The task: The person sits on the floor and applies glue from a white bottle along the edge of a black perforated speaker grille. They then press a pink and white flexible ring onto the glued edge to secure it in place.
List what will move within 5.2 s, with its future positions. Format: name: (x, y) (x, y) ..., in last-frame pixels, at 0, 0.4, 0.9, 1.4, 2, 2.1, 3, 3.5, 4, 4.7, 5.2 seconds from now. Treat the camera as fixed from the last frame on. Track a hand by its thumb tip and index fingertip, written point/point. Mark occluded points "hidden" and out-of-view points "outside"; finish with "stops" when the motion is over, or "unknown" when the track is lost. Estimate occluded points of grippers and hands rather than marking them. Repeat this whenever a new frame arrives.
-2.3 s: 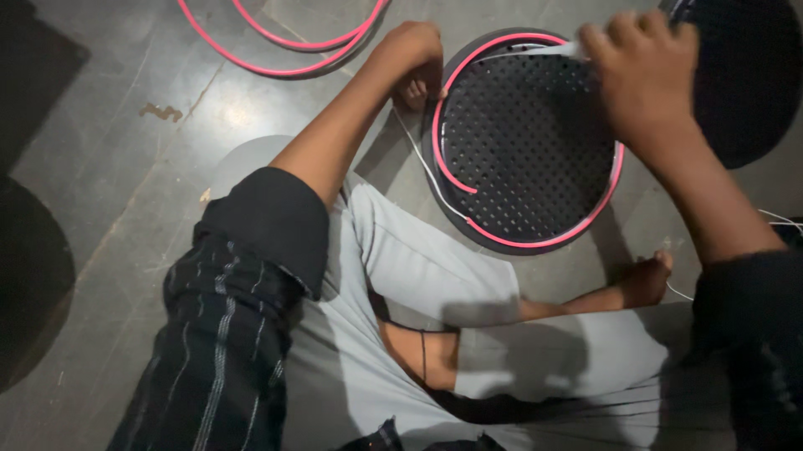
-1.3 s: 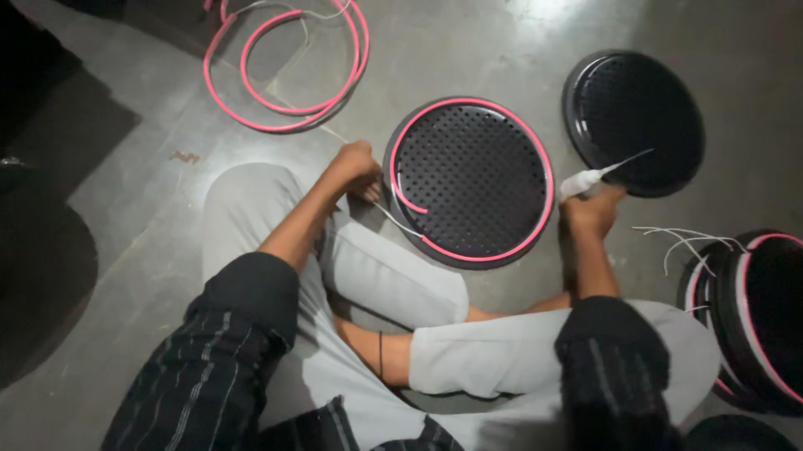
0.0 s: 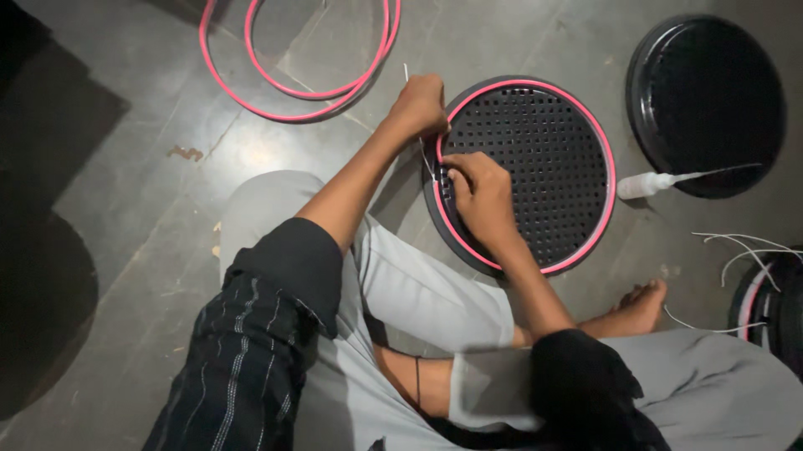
white glue bottle with long nozzle: (645, 185) (645, 185) (645, 185) (645, 185) (650, 170) (650, 165) (566, 170) (562, 167) (550, 157) (533, 120) (539, 103)
left hand: (443, 125)/(436, 111) (448, 129)/(437, 113) (435, 149)/(429, 127) (443, 144)/(432, 129) (434, 139)/(430, 126) (435, 140)/(429, 125) (433, 136)/(431, 129) (440, 145)/(449, 113) (439, 148)/(449, 116) (442, 143)/(452, 112) (444, 148)/(459, 111)
right hand: (453, 170)/(449, 158) (450, 180)/(442, 160) (456, 177)/(443, 161) (546, 180)/(546, 180) (634, 187)/(648, 155) (637, 180)/(643, 155) (563, 183)/(561, 158) (564, 180)/(563, 156) (567, 185)/(553, 145) (545, 122)/(542, 109) (555, 107)/(557, 100)

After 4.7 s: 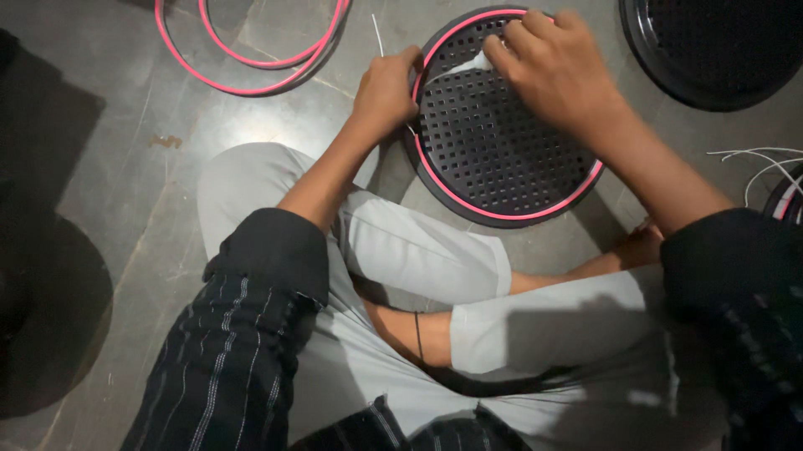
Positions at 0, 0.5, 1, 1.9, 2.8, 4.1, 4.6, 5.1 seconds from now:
white glue bottle with long nozzle: (489, 59) (496, 39) (513, 16) (651, 47) (674, 125) stops
left hand: (411, 101)/(416, 65) (414, 106)/(423, 63) (414, 106)/(422, 62) (411, 101)/(421, 66) (408, 85)/(415, 75) (422, 51)/(421, 43) (429, 62)/(423, 52) (421, 72)/(403, 56)
right hand: (507, 60)/(503, 45) (518, 41)/(519, 33) (541, 23)/(540, 17) (647, 72)/(661, 44) (641, 164)/(691, 168) (605, 158)/(637, 155) (603, 153)/(638, 151) (603, 147)/(626, 156)

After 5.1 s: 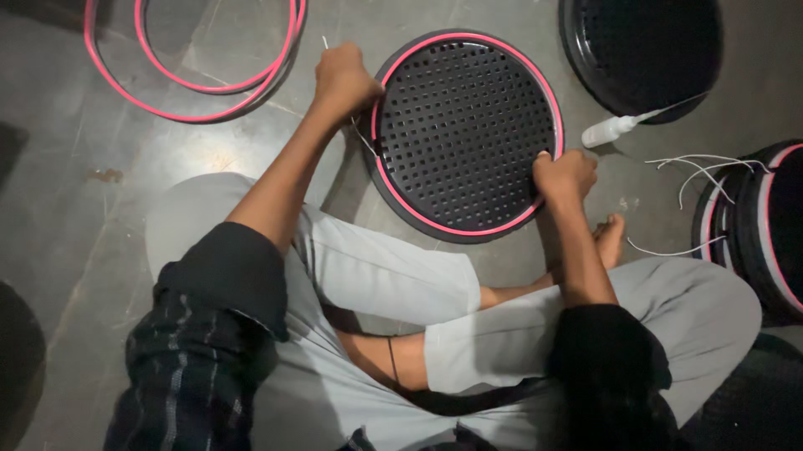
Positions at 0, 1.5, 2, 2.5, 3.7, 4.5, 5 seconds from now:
white glue bottle with long nozzle: (607, 130) (594, 126) (529, 182) (487, 205) (510, 263) (559, 287) (581, 280)
black perforated speaker grille: (467, 135) (464, 120) (467, 101) (462, 106) (465, 112) (470, 126) hidden
pink and white flexible ring: (469, 133) (467, 117) (473, 100) (466, 105) (468, 109) (473, 124) hidden
left hand: (376, 89)/(357, 74) (379, 113)/(384, 124) (394, 62)/(414, 69) (402, 69)/(425, 65) (387, 68)/(405, 67) (377, 77)/(374, 74) unknown
right hand: (546, 154)/(566, 161) (572, 121)/(608, 106) (527, 192)/(550, 166) (491, 212)/(512, 182) (501, 265)/(527, 250) (548, 290)/(564, 278) (570, 289)/(584, 272)

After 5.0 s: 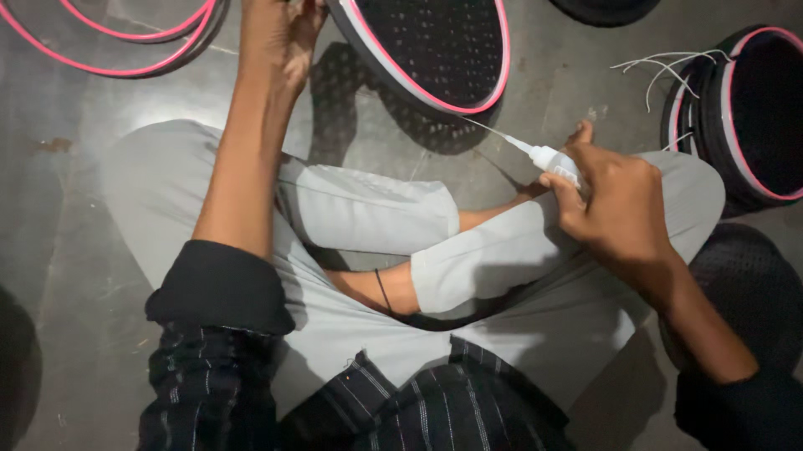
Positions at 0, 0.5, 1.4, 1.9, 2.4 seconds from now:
white glue bottle with long nozzle: (560, 167) (577, 132) (598, 12) outside outside
black perforated speaker grille: hidden hidden (399, 6) outside outside
pink and white flexible ring: hidden hidden (403, 4) outside outside
right hand: (550, 180)/(563, 161) (573, 145)/(586, 131) (596, 26)/(609, 8) outside outside

